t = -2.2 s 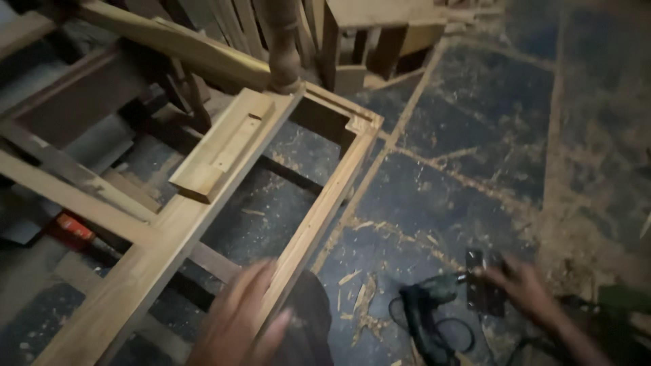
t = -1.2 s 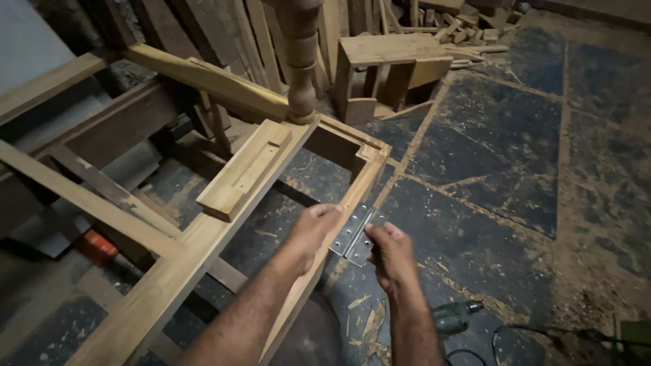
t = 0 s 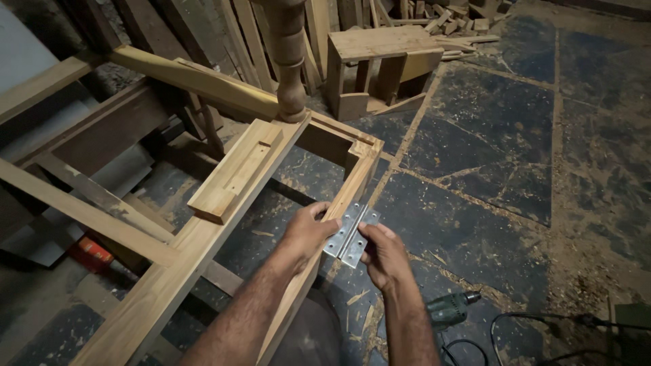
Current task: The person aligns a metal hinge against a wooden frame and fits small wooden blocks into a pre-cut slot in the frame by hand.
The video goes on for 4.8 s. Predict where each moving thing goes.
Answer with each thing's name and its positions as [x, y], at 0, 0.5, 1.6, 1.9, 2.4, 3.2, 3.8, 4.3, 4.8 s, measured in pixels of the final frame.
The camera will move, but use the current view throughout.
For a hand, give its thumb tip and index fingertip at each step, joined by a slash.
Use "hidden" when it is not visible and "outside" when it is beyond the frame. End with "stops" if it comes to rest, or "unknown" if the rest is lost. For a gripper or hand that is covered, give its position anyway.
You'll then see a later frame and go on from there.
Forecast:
left hand: [341, 222]/[337, 208] [344, 223]/[330, 205] [352, 232]/[345, 211] [345, 223]/[331, 201] [344, 224]/[327, 201] [343, 224]/[327, 202] [331, 205]/[330, 199] [343, 230]/[338, 215] [334, 269]/[347, 265]

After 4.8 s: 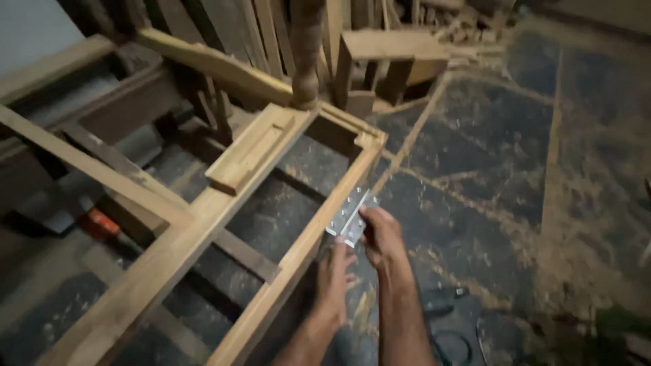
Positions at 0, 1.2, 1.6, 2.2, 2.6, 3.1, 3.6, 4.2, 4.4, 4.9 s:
left hand: [337, 248]/[348, 246] [334, 236]/[341, 231] [332, 237]/[339, 228] [335, 242]/[340, 232] stops
right hand: [365, 214]/[362, 218] [366, 205]/[359, 210] [371, 206]/[354, 208] [359, 206]/[355, 207] [355, 206]/[353, 208] stops

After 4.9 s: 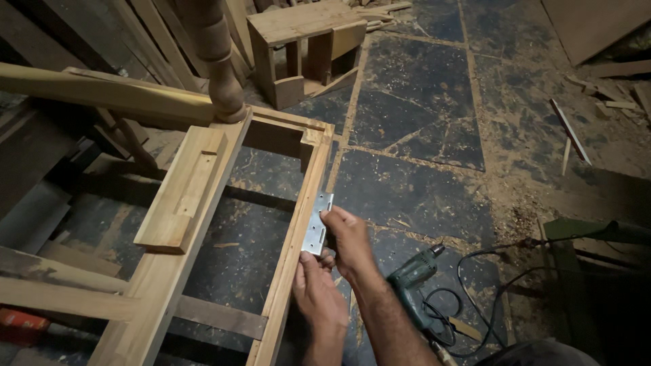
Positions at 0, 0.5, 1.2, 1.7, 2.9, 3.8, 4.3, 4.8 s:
silver metal butt hinge: [316, 225] [321, 215] [334, 200] [370, 181] [291, 229] [276, 241] stops
left hand: [302, 255]/[313, 242] [308, 247]/[317, 234] [310, 233]/[303, 214] [385, 165]/[385, 171] [273, 218]/[282, 216] [263, 221]/[264, 233] [264, 222]/[260, 236] [267, 219]/[273, 230]
right hand: [324, 213]/[315, 215] [329, 205]/[321, 211] [343, 198]/[337, 187] [382, 186]/[375, 164] [309, 221]/[292, 216] [285, 243]/[277, 226] [279, 248]/[284, 231] [284, 247]/[282, 240]

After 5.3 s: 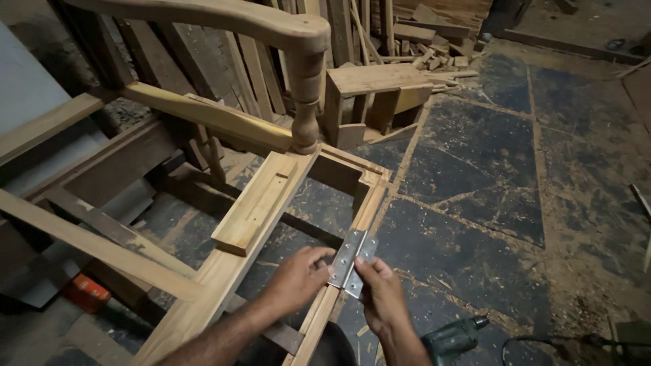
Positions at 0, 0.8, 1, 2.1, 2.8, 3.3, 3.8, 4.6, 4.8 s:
silver metal butt hinge: [352, 262] [351, 263] [352, 260] [355, 260] [356, 255] [370, 262] [359, 260] [353, 256] [352, 256]
left hand: [332, 270]/[332, 252] [335, 278]/[338, 254] [335, 277]/[340, 253] [344, 280]/[350, 251] [349, 282]/[348, 258] [355, 283]/[345, 249] [351, 281]/[350, 253] [349, 274]/[348, 248] [349, 275]/[352, 253]
right hand: [359, 259]/[357, 261] [360, 257]/[354, 261] [360, 257]/[355, 261] [361, 261]/[349, 262] [360, 261]/[358, 251] [374, 262]/[364, 252] [360, 258]/[356, 248] [356, 255]/[364, 240] [355, 257]/[359, 242]

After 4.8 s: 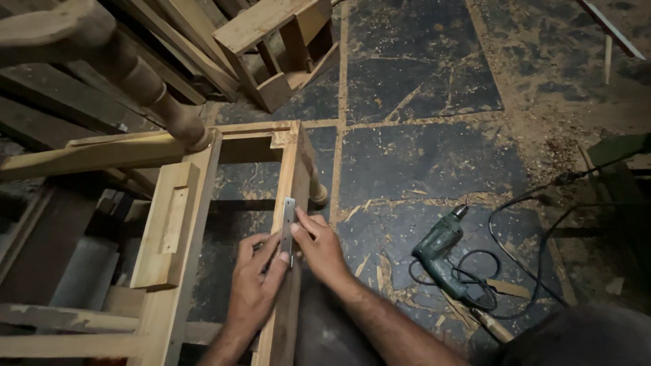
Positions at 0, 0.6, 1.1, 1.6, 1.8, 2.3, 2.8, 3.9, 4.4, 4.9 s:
silver metal butt hinge: [288, 231] [289, 227] [289, 228] [289, 227] [290, 227] [291, 226] [290, 226] [301, 225] stops
left hand: [283, 257]/[280, 231] [283, 253]/[279, 233] [290, 259]/[279, 230] [292, 263]/[283, 231] [292, 260]/[283, 230] [292, 255]/[284, 227] [290, 255]/[281, 226] [301, 270]/[299, 239] [302, 270]/[293, 234] [296, 269]/[285, 226]
right hand: [295, 228]/[297, 209] [294, 227]/[298, 209] [294, 231]/[299, 206] [296, 233]/[302, 201] [299, 233]/[301, 203] [294, 260]/[299, 205] [295, 257]/[297, 207] [309, 228]/[298, 221] [311, 229]/[300, 229] [311, 226]/[297, 229]

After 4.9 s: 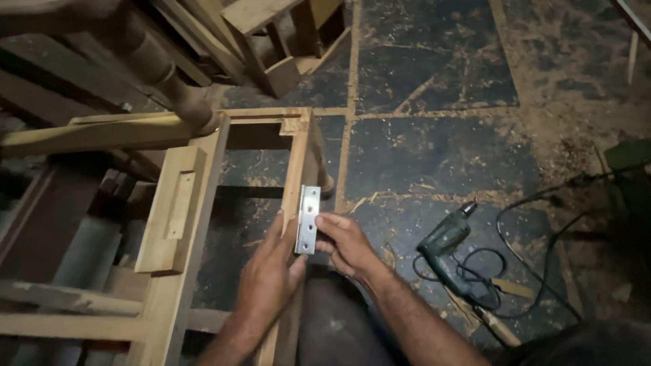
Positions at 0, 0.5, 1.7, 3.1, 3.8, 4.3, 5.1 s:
silver metal butt hinge: [307, 220] [303, 218] [304, 219] [291, 218] stops
slotted wooden block: [171, 208] [171, 208] [171, 208] [171, 208] [171, 208] [181, 200] [186, 236]
left hand: [303, 262]/[294, 217] [296, 254]/[287, 215] [312, 262]/[290, 218] [277, 244]/[282, 213] [279, 241]/[284, 218] [197, 224]/[142, 213] [156, 241]/[165, 209]
right hand: [320, 218]/[305, 220] [316, 216]/[303, 218] [311, 223]/[304, 208] [301, 234]/[307, 202] stops

